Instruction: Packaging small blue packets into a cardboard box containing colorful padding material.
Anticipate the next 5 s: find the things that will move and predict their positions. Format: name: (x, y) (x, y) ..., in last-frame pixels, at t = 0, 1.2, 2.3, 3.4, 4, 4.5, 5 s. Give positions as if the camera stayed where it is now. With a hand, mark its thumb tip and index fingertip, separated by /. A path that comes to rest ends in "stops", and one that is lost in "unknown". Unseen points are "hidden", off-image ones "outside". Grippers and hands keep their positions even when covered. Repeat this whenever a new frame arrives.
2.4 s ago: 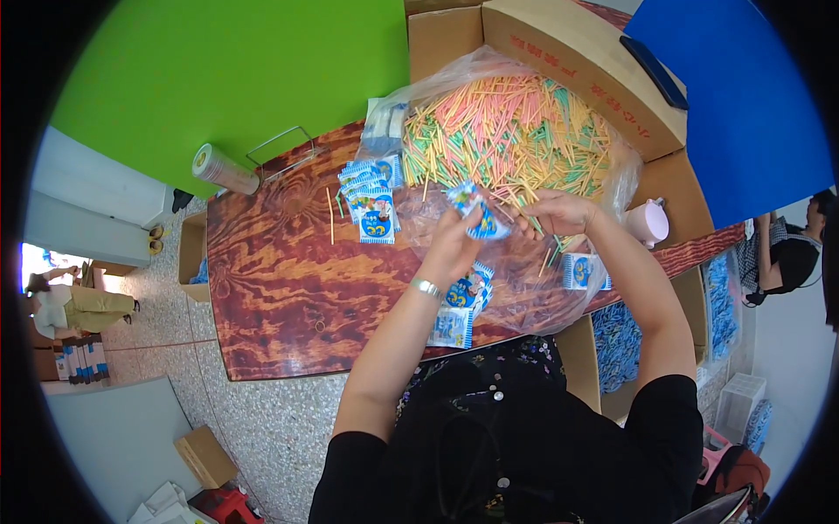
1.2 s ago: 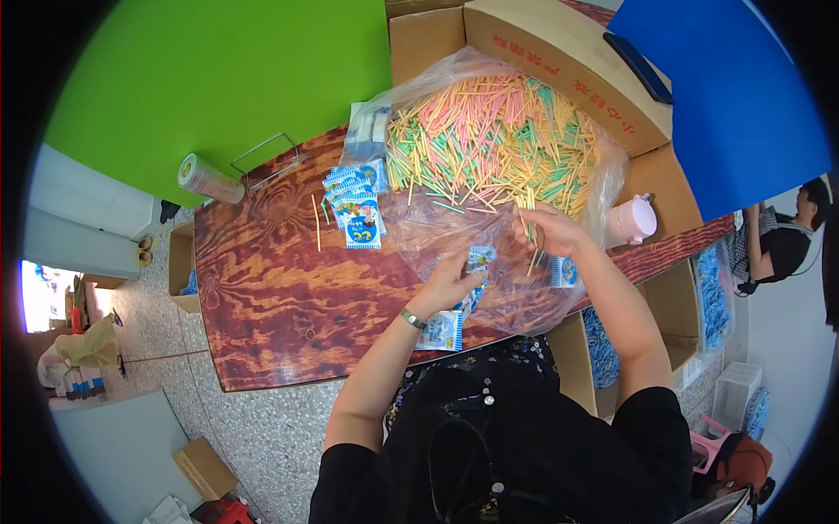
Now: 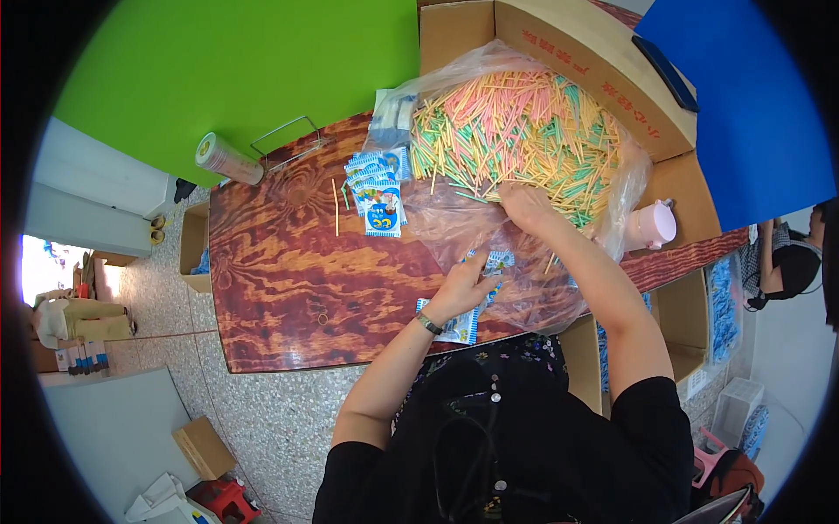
small blue candy packet: (493, 265) (474, 261) (470, 251) (380, 212) (385, 218) stops
small blue candy packet: (475, 285) (475, 285) (475, 285) (475, 285) (466, 282) (464, 257) (485, 249)
bunch of colorful candy sticks: hidden (518, 231) (485, 235) hidden hidden hidden hidden
left hand: (497, 279)/(488, 265) (478, 268)/(472, 258) (471, 258)/(466, 241) (405, 238)/(402, 225) (453, 267)/(446, 245) (461, 266)/(450, 265) (481, 257)/(480, 257)
right hand: (508, 202)/(512, 195) (526, 241)/(531, 232) (501, 224)/(498, 217) (414, 210)/(417, 199) (491, 271)/(487, 259) (483, 242)/(478, 233) (494, 246)/(487, 232)

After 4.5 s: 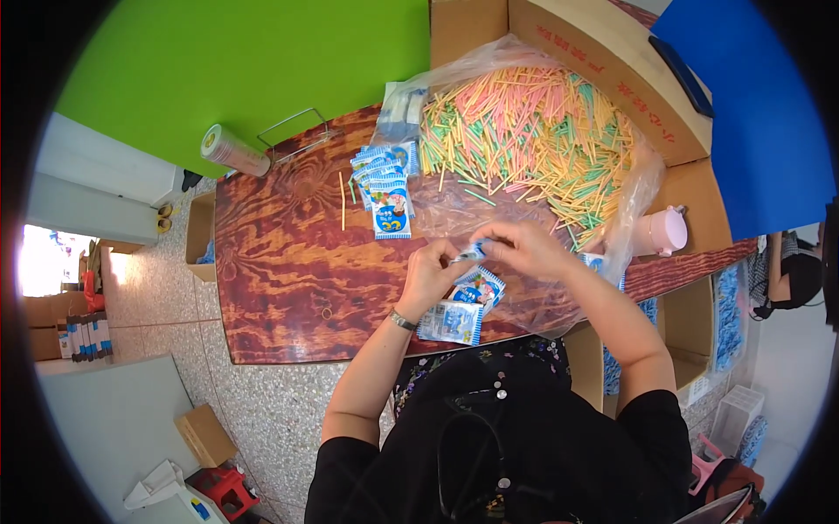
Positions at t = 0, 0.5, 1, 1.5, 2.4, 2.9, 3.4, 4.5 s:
small blue candy packet: (472, 254) (494, 248) (498, 255) (524, 278) (532, 294) (533, 293) (536, 286) (492, 255)
bunch of colorful candy sticks: hidden hidden hidden hidden hidden (570, 170) (558, 196) (534, 223)
left hand: (469, 263)/(458, 262) (489, 255)/(488, 255) (497, 270)/(475, 269) (516, 289)/(499, 276) (523, 305)/(517, 293) (525, 303)/(520, 290) (528, 299)/(523, 286) (491, 267)/(484, 249)
right hand: (492, 240)/(487, 231) (503, 245)/(496, 230) (538, 237)/(529, 219) (568, 218)/(567, 196) (571, 205)/(571, 195) (573, 186)/(576, 179) (552, 200)/(550, 206) (540, 222)/(543, 220)

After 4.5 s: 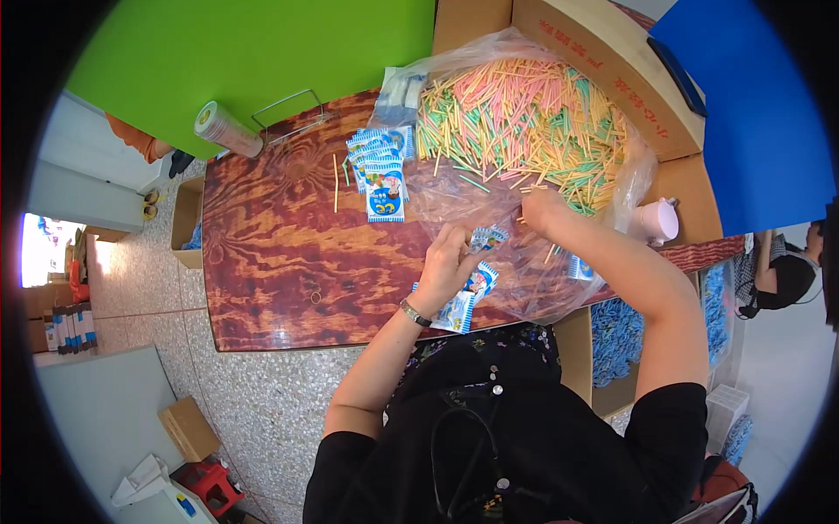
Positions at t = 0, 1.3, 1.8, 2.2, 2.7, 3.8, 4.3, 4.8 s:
small blue candy packet: (485, 241) (466, 224) (386, 208) stops
small blue candy packet: (478, 280) (478, 280) (478, 280) (468, 267) (482, 261) (464, 219) (454, 212) (454, 202)
bunch of colorful candy sticks: (524, 214) (478, 217) hidden hidden hidden hidden hidden hidden
left hand: (483, 254)/(476, 235) (464, 237)/(460, 216) (378, 208)/(377, 206) (435, 255)/(429, 242) (467, 310)/(463, 281) (463, 245)/(453, 246) (466, 241)/(454, 244) (457, 231)/(456, 226)
right hand: (531, 213)/(533, 212) (502, 237)/(488, 204) (479, 278)/(491, 262) (479, 270)/(483, 258) (500, 262)/(490, 249) (474, 133)/(477, 123) (471, 119)/(477, 115) (512, 165)/(513, 174)

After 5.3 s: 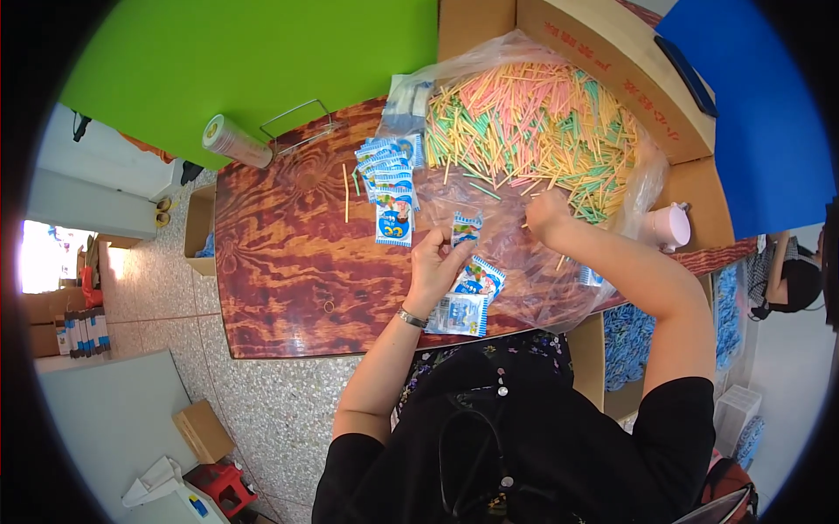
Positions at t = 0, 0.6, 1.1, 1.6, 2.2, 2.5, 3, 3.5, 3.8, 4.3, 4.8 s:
small blue candy packet: (464, 233) (467, 227) (459, 221) (455, 225) (462, 209) (445, 220) (397, 228) stops
small blue candy packet: (478, 278) (478, 278) (478, 278) (478, 278) (478, 278) (478, 278) (478, 278) (478, 275) (497, 254) (482, 244) (487, 238)
bunch of colorful candy sticks: (528, 217) (499, 205) (493, 188) (482, 209) hidden hidden hidden hidden hidden hidden hidden
left hand: (470, 243)/(463, 243) (468, 239)/(459, 227) (463, 230)/(451, 227) (461, 231)/(447, 217) (467, 236)/(452, 213) (445, 237)/(445, 224) (394, 230)/(384, 228) (483, 303)/(468, 251) (486, 293)/(460, 239) (485, 247)/(484, 245) (487, 256)/(473, 256)
right hand: (539, 222)/(541, 220) (513, 219)/(516, 207) (498, 203)/(502, 192) (500, 218)/(505, 202) (497, 206)/(478, 181) (470, 217)/(468, 204) (489, 277)/(497, 265) (502, 275)/(497, 267) (517, 241)/(515, 225) (497, 241)/(496, 224) (498, 239)/(489, 221)

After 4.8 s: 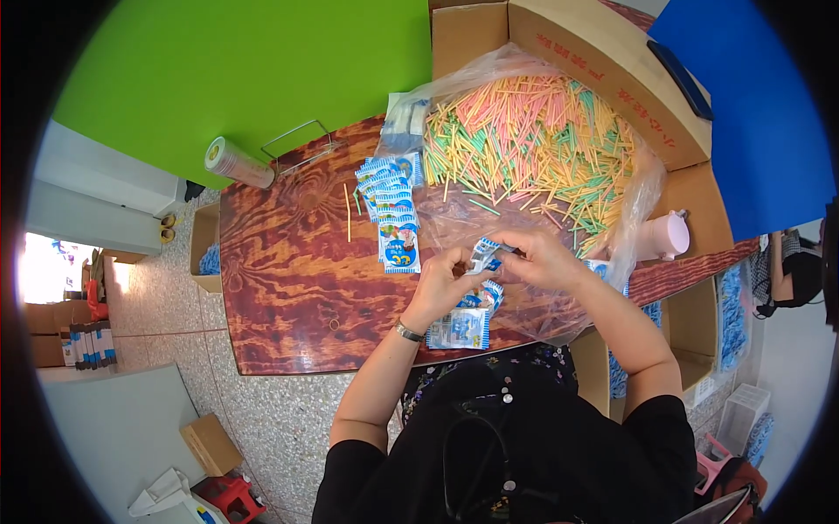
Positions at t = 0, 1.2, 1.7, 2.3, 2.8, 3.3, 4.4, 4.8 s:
small blue candy packet: (486, 257) (480, 257) (473, 249) (466, 251) (469, 252) (487, 245) (476, 246) (479, 244)
bunch of colorful candy sticks: hidden hidden (534, 186) hidden hidden (547, 241) (533, 236) (535, 238)
left hand: (487, 273)/(474, 272) (489, 276)/(467, 277) (483, 267)/(471, 267) (482, 265)/(471, 266) (481, 269)/(473, 264) (499, 255)/(500, 253) (480, 245)/(485, 247) (485, 245)/(491, 243)
right hand: (498, 256)/(489, 238) (504, 136)/(518, 140) (539, 192)/(539, 188) (530, 236)/(534, 234) (532, 239)/(535, 235) (543, 247)/(544, 234) (538, 248)/(547, 230) (545, 246)/(551, 226)

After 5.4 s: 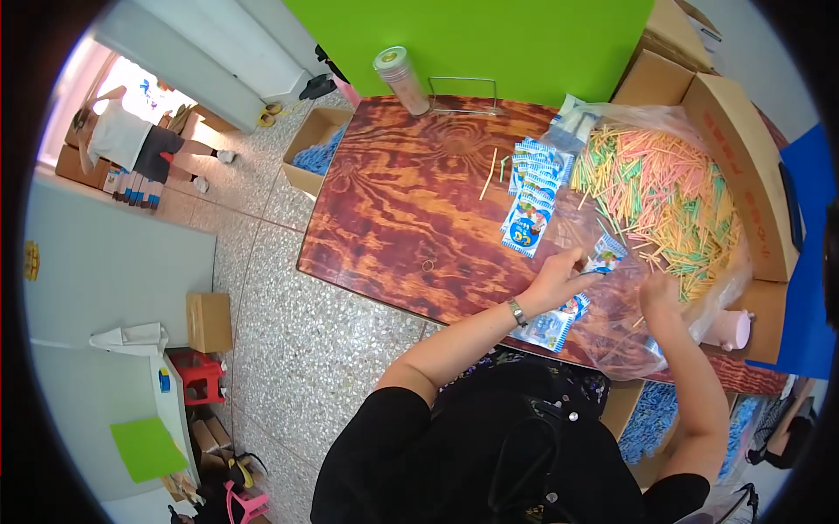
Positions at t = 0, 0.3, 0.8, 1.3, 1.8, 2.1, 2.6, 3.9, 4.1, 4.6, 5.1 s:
small blue candy packet: (603, 257) (583, 260) (586, 273) (601, 260) (567, 248) (529, 230) stops
small blue candy packet: (572, 307) (572, 307) (572, 307) (572, 307) (572, 307) (572, 307) (563, 292) (602, 259) (590, 250) stops
bunch of colorful candy sticks: (626, 278) (627, 279) (616, 275) (612, 254) hidden hidden hidden hidden hidden hidden hidden
left hand: (597, 277)/(586, 264) (573, 276)/(571, 258) (574, 276)/(584, 259) (578, 279)/(587, 254) (547, 262)/(550, 238) (505, 245)/(506, 234) (508, 234)/(504, 222) (584, 276)/(575, 270) (579, 267)/(570, 262) stops
right hand: (637, 291)/(645, 278) (636, 280)/(642, 277) (630, 285)/(627, 270) (625, 276)/(620, 247) (594, 253)/(594, 244) (554, 244)/(552, 233) (566, 296)/(578, 288) (606, 266)/(607, 242) (607, 255)/(606, 236) (620, 193)/(636, 196) (639, 200)/(637, 207)

